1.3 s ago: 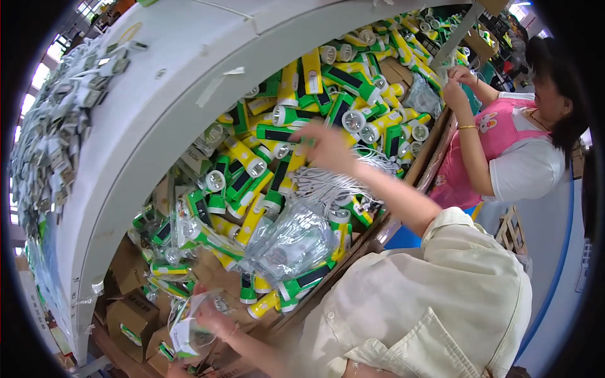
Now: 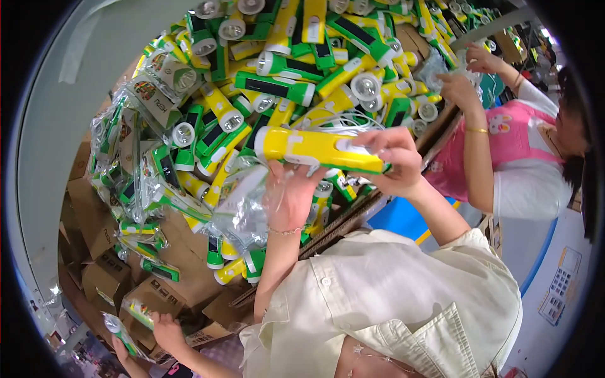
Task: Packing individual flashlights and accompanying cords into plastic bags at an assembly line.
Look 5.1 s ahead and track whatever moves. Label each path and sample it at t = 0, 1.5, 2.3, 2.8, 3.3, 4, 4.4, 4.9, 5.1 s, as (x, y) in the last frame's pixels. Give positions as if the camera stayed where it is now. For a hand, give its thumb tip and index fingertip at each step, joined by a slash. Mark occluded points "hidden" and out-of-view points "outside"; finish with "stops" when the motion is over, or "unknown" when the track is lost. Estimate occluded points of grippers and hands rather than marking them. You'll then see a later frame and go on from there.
green and yellow flashlight: (320, 151) (287, 175) (287, 147) (272, 238) (254, 220) (255, 209) stops
printed plastic bag: (244, 203) (228, 224) (242, 252) hidden hidden hidden hidden hidden hidden
clear plastic bag: hidden hidden (271, 210) (245, 216) (254, 211) (259, 211) stops
short white cord: hidden hidden hidden hidden hidden hidden hidden (327, 123) (274, 131)
left hand: (277, 169)/(282, 151) (248, 192)/(254, 177) (222, 251)/(215, 238) (230, 233)/(226, 231) (228, 239)/(225, 236) (224, 234)/(225, 234) (226, 230)/(228, 229) (231, 227)/(231, 225) (231, 228)/(233, 227)
right hand: (356, 174)/(373, 155) (420, 171)/(421, 168) (288, 183)/(287, 163) (270, 241)/(245, 229) (272, 217)/(261, 209) (292, 150)/(291, 147) (325, 131)/(331, 124) (333, 123)/(338, 119) (295, 134)/(290, 126)

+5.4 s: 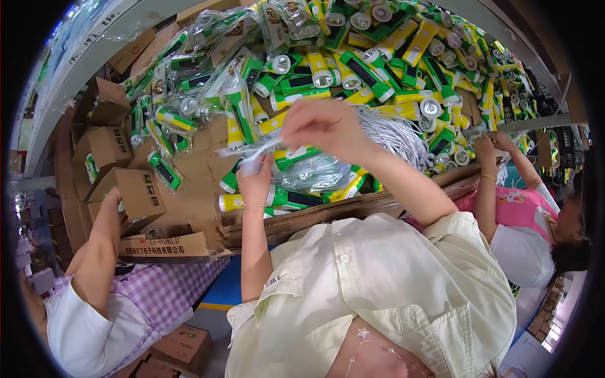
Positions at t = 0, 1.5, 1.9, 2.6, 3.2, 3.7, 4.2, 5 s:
green and yellow flashlight: (299, 154) (308, 154) (258, 158) hidden hidden hidden hidden hidden
clear plastic bag: (302, 159) (302, 160) (252, 158) hidden hidden hidden hidden hidden
clear plastic bag: hidden hidden (300, 160) (300, 160) (303, 144) (321, 162) (314, 157) (316, 152)
left hand: (270, 156)/(270, 158) (260, 163)/(259, 163) (204, 176)/(204, 178) (207, 147)/(202, 139) (287, 161)/(283, 157) (301, 159)/(301, 155) (286, 172)/(281, 168) (273, 165)/(267, 171)
right hand: (295, 139)/(290, 133) (265, 163)/(264, 154) (303, 134)/(305, 128) (303, 149)/(304, 141) (299, 161)/(298, 157) (316, 158)/(312, 156) (350, 173)/(338, 168) (361, 81)/(370, 81)

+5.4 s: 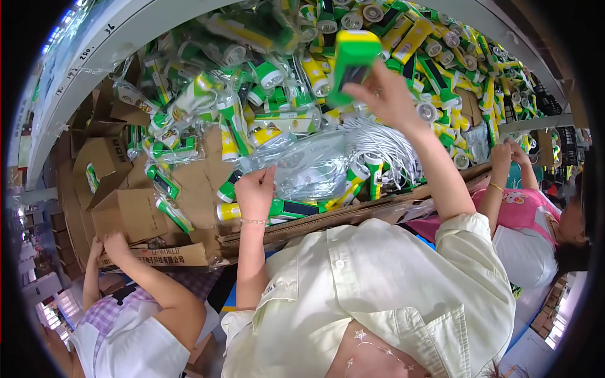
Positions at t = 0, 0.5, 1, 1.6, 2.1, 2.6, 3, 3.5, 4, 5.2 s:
green and yellow flashlight: (353, 64) (304, 167) (320, 164) (320, 165) (320, 162) (313, 162) (312, 165) (322, 161) (258, 161) hidden
clear plastic bag: (310, 166) (309, 166) (321, 166) (320, 167) (319, 167) (312, 168) (311, 170) (312, 168) (254, 160) hidden
short white cord: hidden hidden hidden (379, 126) (339, 51) (319, 142) (317, 149) hidden hidden hidden
left hand: (274, 168)/(274, 179) (276, 172)/(277, 166) (282, 168)/(283, 170) (285, 166)/(286, 169) (286, 162)/(287, 171) (285, 162)/(285, 165) (287, 163)/(288, 164) (275, 168)/(279, 167) (210, 174)/(212, 175) (293, 174)/(292, 164)
right hand: (345, 97)/(349, 75) (331, 172)/(313, 155) (351, 136)/(354, 127) (389, 126)/(387, 123) (377, 110)/(366, 102) (343, 149)/(341, 146) (339, 156)/(336, 153) (279, 166)/(281, 159) (301, 142)/(305, 136) (304, 166)/(300, 160)

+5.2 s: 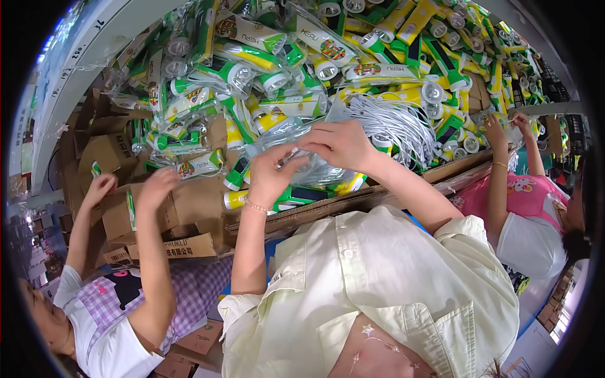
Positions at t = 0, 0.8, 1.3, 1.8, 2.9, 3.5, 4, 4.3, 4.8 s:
green and yellow flashlight: (389, 24) (389, 24) (389, 24) (406, 31) (322, 151) (324, 148) (324, 154) (324, 157) (317, 160)
clear plastic bag: (312, 161) (317, 148) (308, 151) (320, 149) (320, 152) (322, 150) (322, 156) (322, 159) (317, 160)
short white cord: hidden hidden hidden hidden hidden (315, 58) (320, 137) (315, 144) hidden
left hand: (297, 160)/(296, 150) (300, 170)/(295, 167) (260, 167)/(257, 168) (285, 153)/(283, 167) (293, 153)/(293, 152) (287, 149)/(288, 158) (300, 149)/(299, 155) stops
right hand: (307, 151)/(303, 145) (341, 170)/(326, 164) (402, 48)/(396, 40) (395, 49)/(399, 33) (349, 137)/(338, 127) (384, 93)/(379, 83) (349, 137)/(347, 137) (341, 142)/(336, 141) (332, 147)/(334, 146)

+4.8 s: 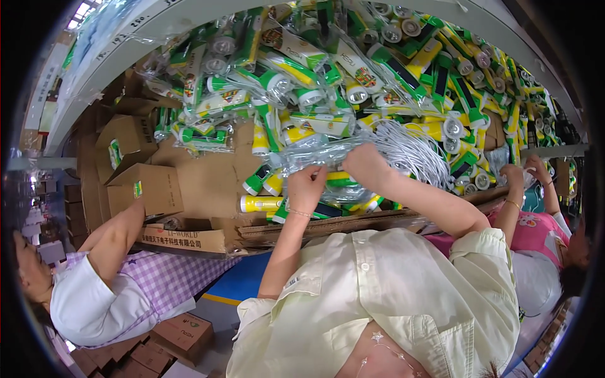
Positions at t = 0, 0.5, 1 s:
left hand: (325, 167)/(323, 173) (303, 170)/(305, 165) (303, 174)/(304, 173)
right hand: (355, 167)/(357, 166) (323, 159)/(321, 147) (311, 173)/(315, 165)

